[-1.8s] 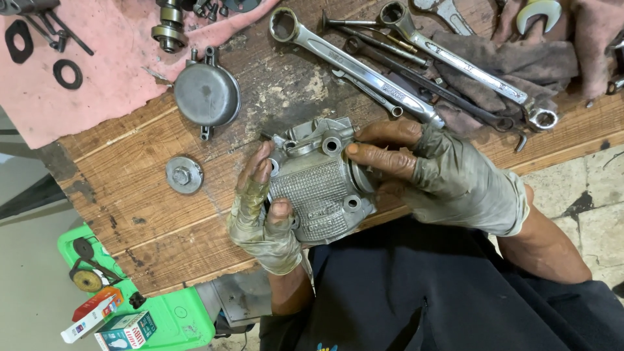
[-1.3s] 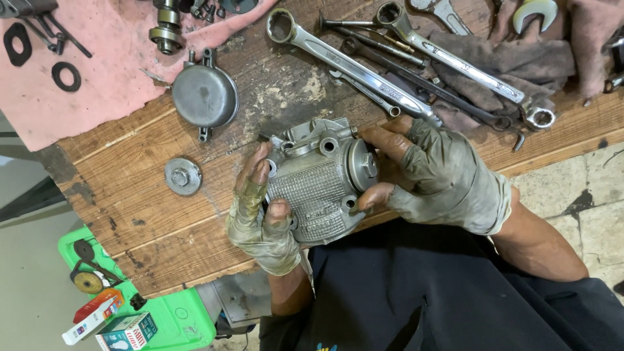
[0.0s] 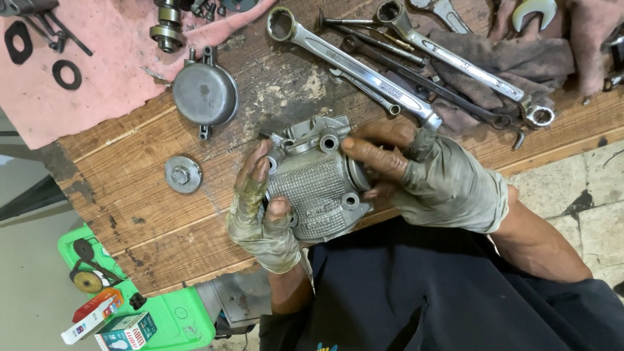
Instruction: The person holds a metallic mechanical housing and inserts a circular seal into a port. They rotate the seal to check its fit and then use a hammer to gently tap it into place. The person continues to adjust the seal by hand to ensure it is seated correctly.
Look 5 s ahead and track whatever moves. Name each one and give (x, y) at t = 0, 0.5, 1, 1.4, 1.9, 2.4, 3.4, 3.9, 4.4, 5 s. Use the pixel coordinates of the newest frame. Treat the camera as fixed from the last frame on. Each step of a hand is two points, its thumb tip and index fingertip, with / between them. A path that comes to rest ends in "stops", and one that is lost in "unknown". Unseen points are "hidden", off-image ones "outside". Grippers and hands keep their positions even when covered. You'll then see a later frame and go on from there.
gray metal engine housing: (312, 183) (311, 184) (311, 182) (311, 186) (299, 186) (299, 189) (286, 183) (288, 162) (282, 165) (279, 159)
round metal cap with hex head: (361, 168) (358, 170) (358, 166) (359, 167) (350, 172) (350, 168) (347, 162) (336, 146) (349, 147) (345, 148)
left hand: (282, 198)/(266, 164) (281, 199)/(266, 164) (280, 199)/(266, 162) (280, 197)/(266, 163) (268, 202)/(261, 165) (275, 208)/(259, 168) (343, 224)/(269, 174) (335, 213)/(272, 144) (339, 212)/(269, 151) (329, 215)/(266, 147)
right hand: (376, 170)/(351, 144) (375, 174)/(351, 153) (378, 160)/(353, 147) (362, 189)/(355, 137) (370, 175)/(344, 155) (359, 192)/(341, 135) (360, 175)/(334, 135) (351, 151)/(364, 139) (356, 140)/(346, 111) (363, 148)/(341, 127)

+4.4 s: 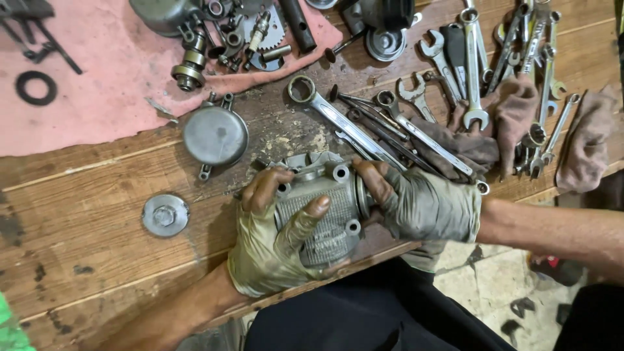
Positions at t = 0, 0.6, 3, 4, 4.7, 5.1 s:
right hand: (368, 191)/(369, 166) (375, 198)/(361, 178) (375, 221)/(382, 149) (366, 230)/(362, 169) (368, 198)/(357, 174) (364, 206)/(359, 160)

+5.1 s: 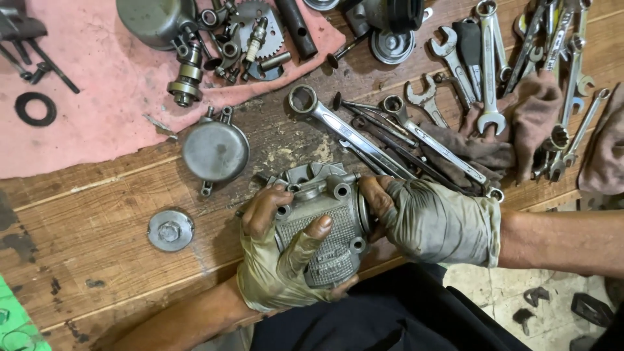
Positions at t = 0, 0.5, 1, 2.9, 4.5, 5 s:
left hand: (356, 279)/(321, 212) (358, 285)/(318, 218) (324, 223)/(288, 202) (357, 280)/(324, 219) (357, 286)/(326, 222) (353, 287)/(326, 222)
right hand: (368, 221)/(362, 177) (362, 203)/(363, 174) (385, 176)/(360, 176) (372, 212)/(391, 222) (397, 222)/(390, 217) (365, 219)/(372, 178)

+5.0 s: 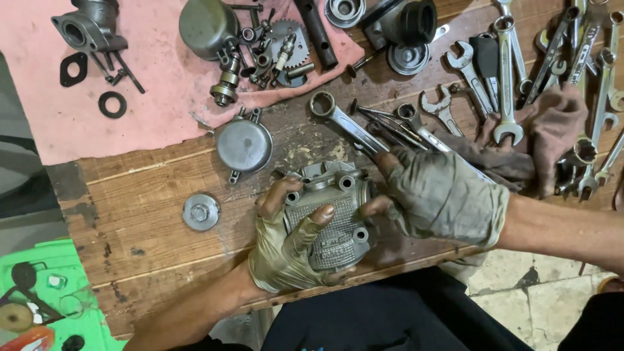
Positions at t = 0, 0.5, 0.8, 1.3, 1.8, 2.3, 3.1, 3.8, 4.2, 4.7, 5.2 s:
gray metal engine housing: (326, 216) (325, 218) (327, 219) (329, 216) (328, 217) (344, 224) (355, 221) (349, 214) (353, 227) (345, 194) (322, 170)
round metal cap with hex head: (371, 199) (373, 201) (372, 198) (372, 198) (372, 210) (382, 226) (373, 220) (368, 222) (367, 232) hidden hidden
large chrome double ring wrench: (369, 141) (369, 141) (369, 141) (369, 141) (369, 141) (368, 139) (358, 142) (487, 177) (314, 147) (248, 322) (260, 304)
left hand: (351, 272)/(328, 205) (356, 266)/(325, 202) (356, 268)/(326, 211) (356, 265)/(329, 205) (338, 270)/(330, 204) (342, 288)/(336, 209) (383, 228)/(366, 178) (380, 251)/(369, 182) (381, 221)/(371, 179) (381, 216)/(368, 178) (319, 180)/(307, 156)
right hand: (367, 210)/(375, 172) (379, 201)/(368, 191) (370, 217)/(381, 184) (368, 210)/(369, 169) (361, 229)/(371, 188) (400, 154)/(393, 143) (377, 156)/(379, 144) (611, 251)/(542, 235) (411, 239)/(391, 234) outside/(311, 337) outside/(311, 330)

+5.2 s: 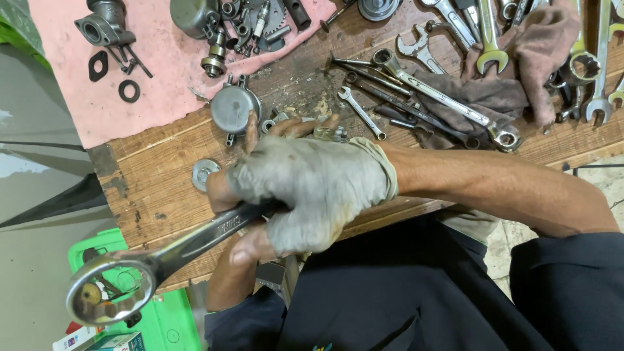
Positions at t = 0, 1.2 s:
large chrome double ring wrench: (222, 227) (318, 59)
left hand: (308, 146)/(294, 125) (359, 173)/(330, 143)
right hand: (237, 251)/(242, 226) (289, 22)/(299, 31)

